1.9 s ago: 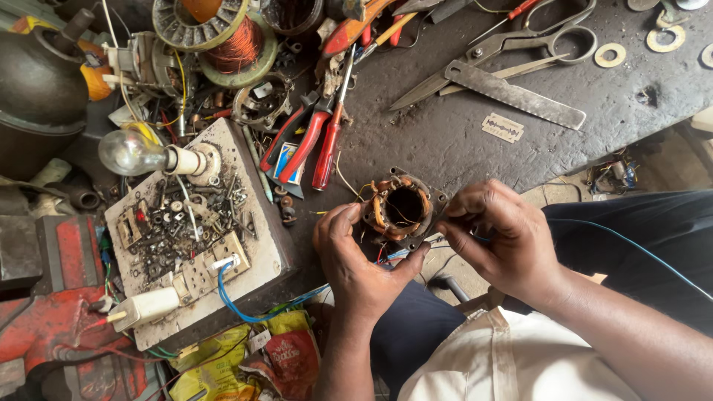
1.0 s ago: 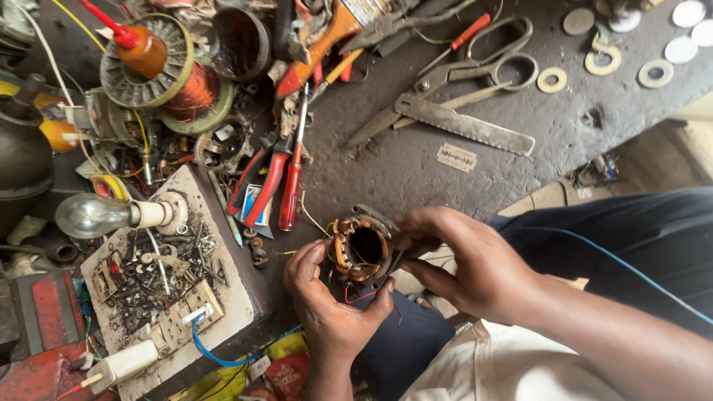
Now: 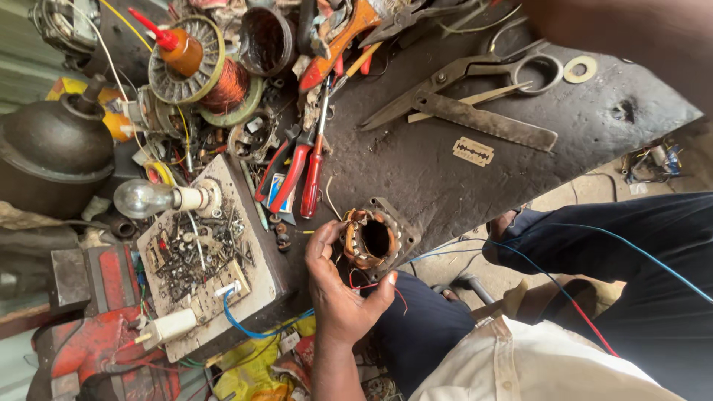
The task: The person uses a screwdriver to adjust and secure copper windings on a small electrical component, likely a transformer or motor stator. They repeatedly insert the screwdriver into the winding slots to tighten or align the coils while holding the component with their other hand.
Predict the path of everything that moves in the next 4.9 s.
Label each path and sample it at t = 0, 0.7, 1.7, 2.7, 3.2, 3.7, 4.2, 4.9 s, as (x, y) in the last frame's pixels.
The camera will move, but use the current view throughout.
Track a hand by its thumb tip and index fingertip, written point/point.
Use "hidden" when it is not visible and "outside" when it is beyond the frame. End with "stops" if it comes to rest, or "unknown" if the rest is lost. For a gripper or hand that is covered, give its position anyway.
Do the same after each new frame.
copper-wound motor stator: (374, 239) (377, 257) (379, 258) (380, 259) (379, 258) (380, 261) (381, 246) (381, 243)
small red-handled screwdriver: (463, 135) (452, 272) (436, 269) (433, 269) (440, 265) (459, 260) (486, 227) (470, 219)
left hand: (391, 272)/(327, 225) (358, 292)/(338, 225) (370, 292)/(339, 227) (374, 293)/(339, 229) (373, 292)/(340, 229) (374, 300)/(337, 230) (384, 291)/(335, 221) (405, 279)/(340, 223)
right hand: (519, 10)/(517, 6) (468, 297)/(454, 271) (448, 287)/(435, 266) (445, 283)/(438, 269) (449, 279)/(440, 268) (466, 276)/(456, 257) (497, 235)/(485, 226) (482, 202)/(475, 160)

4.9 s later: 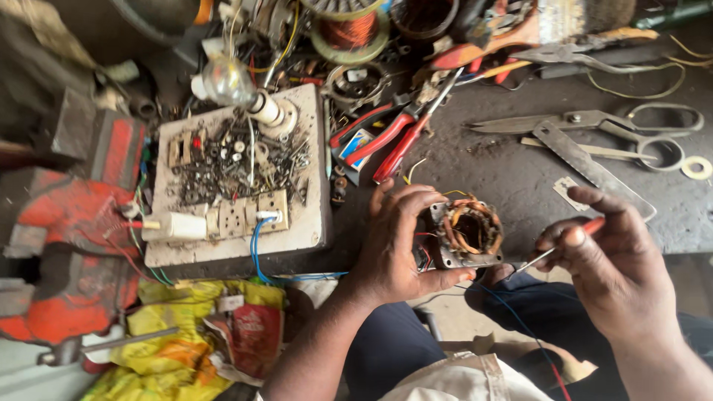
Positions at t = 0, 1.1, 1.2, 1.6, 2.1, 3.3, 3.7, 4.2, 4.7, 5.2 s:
copper-wound motor stator: (468, 233) (464, 230) (464, 228) (462, 227) (463, 228) (478, 224) (498, 209) (500, 206) (511, 217) (494, 230)
small red-handled screwdriver: (557, 247) (506, 210) (499, 209) (497, 209) (492, 207) (574, 296) (574, 251) (572, 246) (556, 254) (569, 301)
left hand: (470, 278)/(436, 195) (478, 278)/(435, 190) (480, 275)/(435, 189) (477, 273)/(438, 189) (482, 276)/(439, 191) (492, 264)/(444, 184) (511, 231)/(449, 161) (513, 230)/(456, 158) (522, 252)/(464, 175) (497, 272)/(459, 196)
right hand: (573, 237)/(573, 197) (499, 227)/(502, 150) (492, 224)/(492, 151) (489, 223)/(489, 149) (484, 218)/(475, 148) (579, 306)/(583, 291) (579, 271)/(573, 243) (568, 255)/(564, 224) (561, 276)/(564, 246) (562, 304)/(562, 284)

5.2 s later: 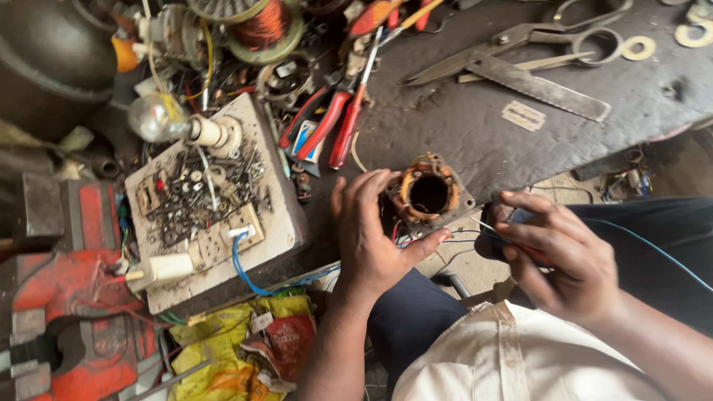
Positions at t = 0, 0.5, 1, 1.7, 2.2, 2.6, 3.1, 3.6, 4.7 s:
small red-handled screwdriver: (515, 242) (474, 247) (471, 243) (507, 234) (509, 235) (504, 237) (495, 242) hidden (485, 222)
left hand: (446, 233)/(385, 172) (445, 233)/(387, 170) (447, 232)/(387, 169) (448, 229)/(399, 168) (451, 234)/(397, 166) (453, 235)/(399, 165) (453, 233)/(397, 164) (456, 227)/(401, 168) (457, 233)/(397, 170)
right hand: (512, 245)/(503, 227) (486, 261)/(483, 246) (483, 259)/(483, 244) (497, 255)/(489, 225) (500, 257)/(486, 228) (494, 260)/(480, 230) (493, 264)/(472, 238) (505, 250)/(505, 237) (498, 235)/(497, 223)

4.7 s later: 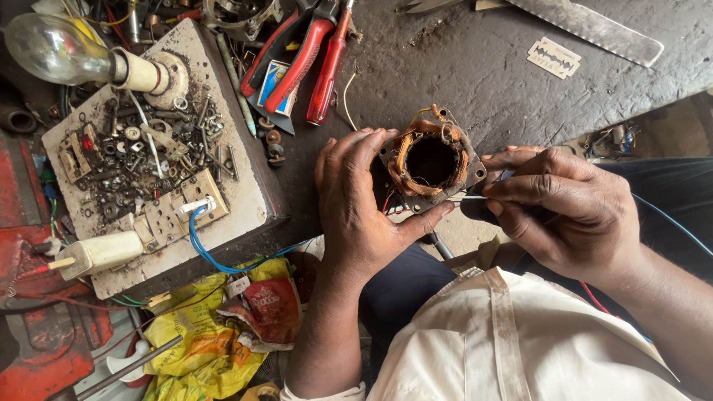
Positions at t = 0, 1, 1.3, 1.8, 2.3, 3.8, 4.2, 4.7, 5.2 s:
copper-wound motor stator: (432, 162) (424, 156) (424, 151) (419, 152) (423, 149) (425, 150) (427, 150) (421, 151) (430, 146)
small red-handled screwdriver: (488, 198) (486, 202) (558, 106) (488, 22) stops
razor blade: (554, 58) (554, 58) (554, 58) hidden hidden (512, 155) (508, 155) (512, 157) (511, 162)
left hand: (446, 205)/(379, 132) (448, 199)/(375, 126) (446, 194)/(367, 122) (452, 185)/(362, 106) (459, 181)/(370, 101) (469, 175)/(374, 99) (467, 180)/(379, 98) (465, 181)/(370, 97) (469, 199)/(374, 98)
right hand: (495, 209)/(495, 195) (492, 206)/(491, 198) (559, 122)/(562, 106) (520, 102)/(516, 62) (578, 138)/(559, 115) (517, 164)/(519, 150) (514, 165)/(516, 152) (515, 166)/(522, 154) (519, 169)/(527, 157)

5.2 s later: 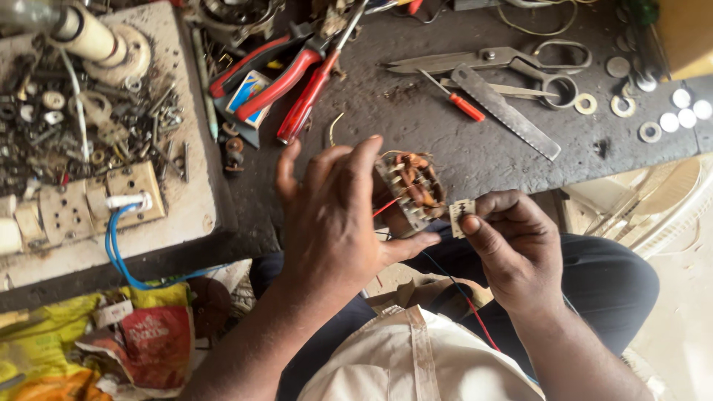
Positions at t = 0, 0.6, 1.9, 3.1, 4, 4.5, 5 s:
razor blade: (461, 217) (451, 223) (447, 223) (457, 219) (449, 218) stops
right hand: (472, 225)/(478, 216) (460, 236)/(466, 226) (454, 234)/(455, 224) (459, 234)/(464, 222) (454, 231)/(460, 222) stops

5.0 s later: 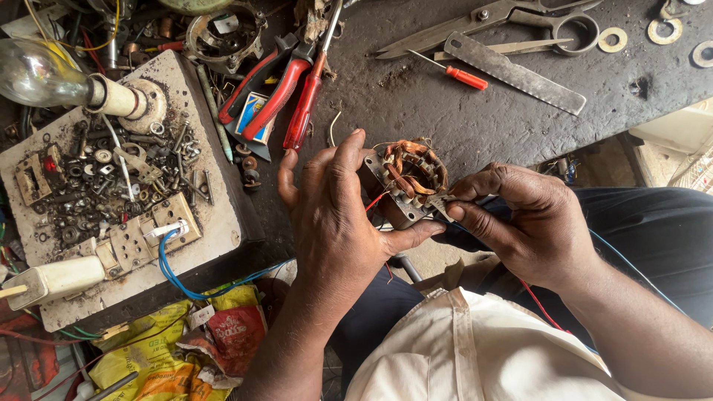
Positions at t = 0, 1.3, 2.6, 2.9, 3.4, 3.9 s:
razor blade: (443, 206) (485, 38) stops
left hand: (440, 236)/(357, 135) (440, 232)/(357, 135) (442, 230)/(363, 130) (443, 231)/(362, 129) (442, 229)/(364, 127) (446, 235)/(365, 123)
right hand: (456, 215)/(459, 204) (445, 230)/(431, 208) (448, 229)/(434, 206) (455, 236)/(437, 206) (452, 226)/(434, 206) (476, 215)/(460, 198)

